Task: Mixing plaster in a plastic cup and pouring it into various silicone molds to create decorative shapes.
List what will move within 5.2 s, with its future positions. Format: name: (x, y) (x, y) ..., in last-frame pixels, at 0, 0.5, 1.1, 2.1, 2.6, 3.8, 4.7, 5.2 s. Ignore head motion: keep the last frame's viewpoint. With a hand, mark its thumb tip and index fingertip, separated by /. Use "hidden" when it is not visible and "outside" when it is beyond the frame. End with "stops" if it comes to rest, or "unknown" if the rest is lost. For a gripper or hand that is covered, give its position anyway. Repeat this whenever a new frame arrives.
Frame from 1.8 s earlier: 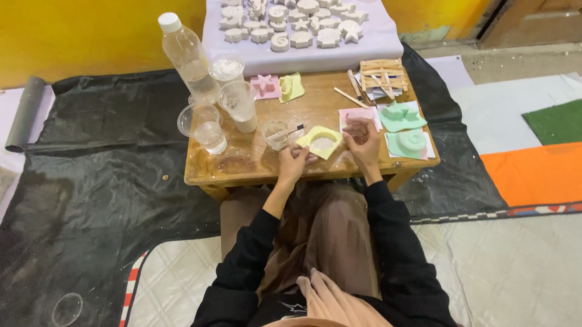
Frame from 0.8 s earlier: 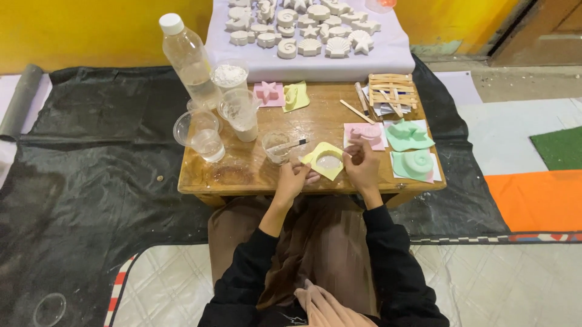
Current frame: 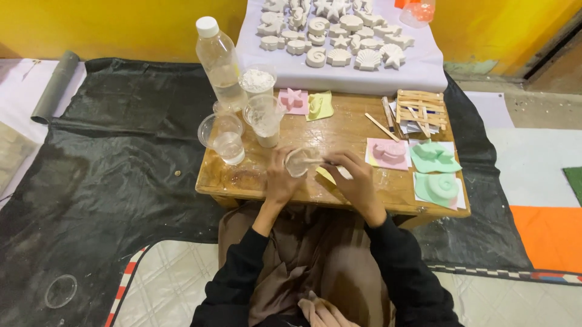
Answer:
small clear plastic mixing cup: (301, 162) (317, 168) (322, 172) (323, 173) (324, 170) (324, 170) (306, 157) (292, 156)
plaster-coated stirring stick with black tip: (315, 161) (325, 174) (342, 180) (342, 182) (344, 181) (338, 188) (347, 171) (369, 178)
left hand: (306, 169)/(297, 149) (338, 170)/(321, 147) (345, 172)/(329, 150) (347, 170)/(328, 148) (345, 165)/(325, 147) (340, 162)/(314, 146) (322, 163)/(295, 142) (320, 185)/(277, 164)
right hand: (319, 162)/(320, 161) (322, 178)/(323, 178) (350, 176)/(349, 183) (353, 177)/(350, 184) (350, 176)/(350, 181) (350, 183)/(351, 190) (375, 180)/(376, 185) (378, 182)/(384, 187)

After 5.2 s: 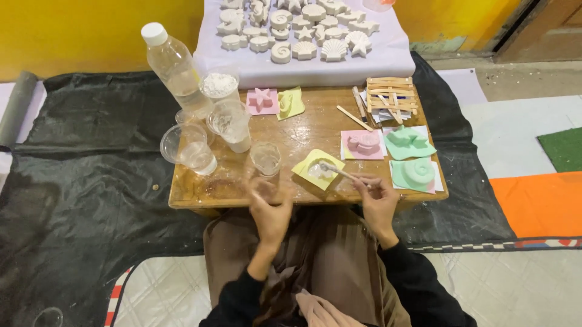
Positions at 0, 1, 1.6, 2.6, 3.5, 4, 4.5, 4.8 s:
yellow silicone shell mold: (318, 169) (311, 169) (309, 174) (319, 182) (324, 183) (323, 184) (317, 182) (308, 183)
plaster-coated stirring stick with black tip: (343, 174) (348, 162) (344, 164) (339, 174) (338, 183) (335, 184) (346, 180) (295, 155)
left hand: (294, 187)/(247, 171) (309, 177)/(293, 172) (312, 186)/(299, 183) (322, 199)/(329, 204) (315, 189)/(314, 189) (315, 191)/(315, 188) (309, 188)/(310, 184) (308, 186)/(309, 180)
right hand: (350, 178)/(356, 183) (367, 159)/(361, 169) (361, 162)/(357, 171) (356, 179)/(347, 182) (347, 184)/(342, 190) (348, 185)/(338, 192) (374, 184)/(356, 190) (310, 159)/(309, 162)

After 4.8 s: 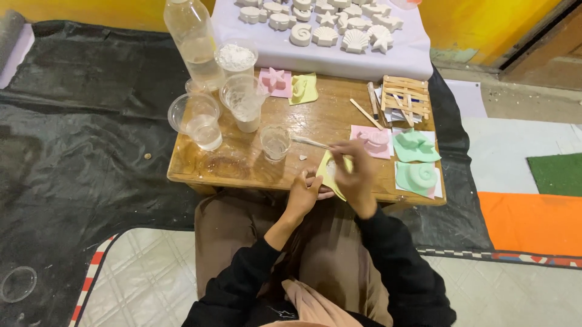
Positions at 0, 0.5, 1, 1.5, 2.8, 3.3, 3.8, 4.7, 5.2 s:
yellow silicone shell mold: (329, 173) (338, 173) (333, 167) (337, 166) (338, 171) (337, 166) (333, 161) (331, 162) (333, 166)
plaster-coated stirring stick with black tip: (311, 143) (284, 145) stops
left hand: (319, 176)/(319, 170) (323, 171)/(319, 171) (323, 168)/(315, 170) (324, 170)/(318, 172) (324, 165)/(319, 164) (325, 163)/(320, 165) (325, 161)/(320, 162) (321, 168)/(315, 167) (316, 173)/(313, 168)
right hand: (333, 148)/(332, 151) (367, 167)/(371, 169) (349, 167)/(354, 153) (350, 163)/(356, 152) (351, 174)/(357, 160) (356, 160)/(361, 147) (354, 159)/(365, 142) (349, 161)/(361, 146) (348, 162)/(360, 142)

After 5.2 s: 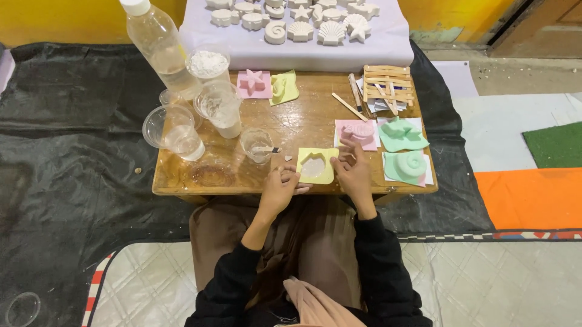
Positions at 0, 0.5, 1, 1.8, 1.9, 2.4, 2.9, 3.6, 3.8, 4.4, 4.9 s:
left hand: (298, 174)/(297, 169) (309, 176)/(307, 176) (306, 168)/(299, 167) (308, 176)/(304, 181) (304, 177)/(299, 180) (304, 172)/(297, 172) (307, 173)/(296, 168) (308, 171)/(302, 167) (302, 169)/(298, 163) (298, 168)/(294, 159) (298, 170)/(294, 158)
right hand: (332, 159)/(342, 138) (328, 161)/(338, 140) (332, 169)/(340, 150) (341, 158)/(349, 137) (348, 160)/(354, 142) (348, 161)/(354, 143) (342, 157)/(352, 138) (335, 160)/(342, 139) (341, 151)/(348, 131) (361, 144)/(374, 133) (375, 144)/(377, 142)

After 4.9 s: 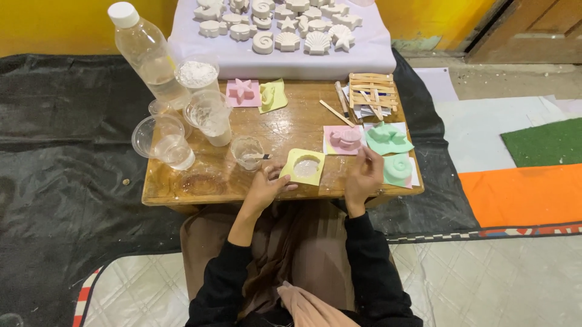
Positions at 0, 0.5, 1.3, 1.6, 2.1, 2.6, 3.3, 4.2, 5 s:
small clear plastic mixing cup: (247, 153) (247, 153) (247, 153) (246, 154) (257, 130) (252, 124) stops
plaster-coated stirring stick with black tip: (256, 156) (256, 156) (256, 156) (256, 157) (265, 132) (260, 121) stops
left hand: (289, 176)/(285, 164) (290, 175)/(286, 163) (283, 182)/(277, 174) (260, 171)/(224, 152) (270, 144)/(246, 130) (265, 136)/(240, 127) (270, 166)/(271, 140) (254, 156)/(249, 145) (274, 161)/(271, 156)
right hand: (363, 149)/(364, 146) (345, 146)/(353, 132) (347, 151)/(353, 135) (340, 157)/(345, 141) (342, 157)/(347, 142) (340, 159)/(341, 147) (344, 162)/(344, 148) (347, 160)/(346, 149) (374, 132)/(374, 127)

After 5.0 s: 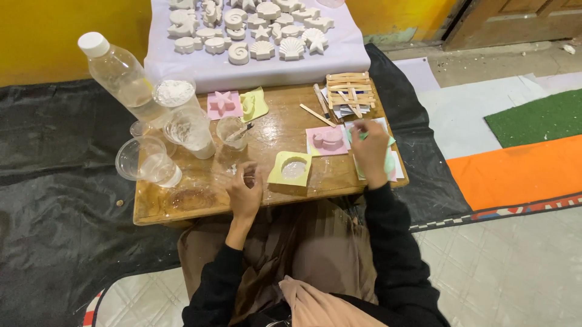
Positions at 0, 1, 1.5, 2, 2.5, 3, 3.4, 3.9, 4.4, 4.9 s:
popsicle-stick fan with blue ribbon: (350, 90) (350, 61) (366, 72) (314, 143) (302, 156) (287, 165) (286, 170) (294, 163) (305, 152) (333, 153)
left hand: (258, 169)/(255, 164) (265, 173)/(262, 170) (266, 172)/(264, 170) (269, 175)/(267, 174) (268, 177)/(267, 175) (268, 177)/(264, 183) (266, 178)/(263, 185) (268, 177)/(266, 174) (257, 171)/(264, 174) (268, 176)/(259, 156)
right hand: (353, 130)/(353, 125) (375, 69)/(375, 70) (402, 71)/(397, 80) (325, 123)/(324, 122) (314, 136)/(313, 133) (305, 144)/(300, 140) (301, 147)/(297, 145) (308, 142)/(304, 139) (339, 132)/(336, 130) (363, 147)/(351, 146)

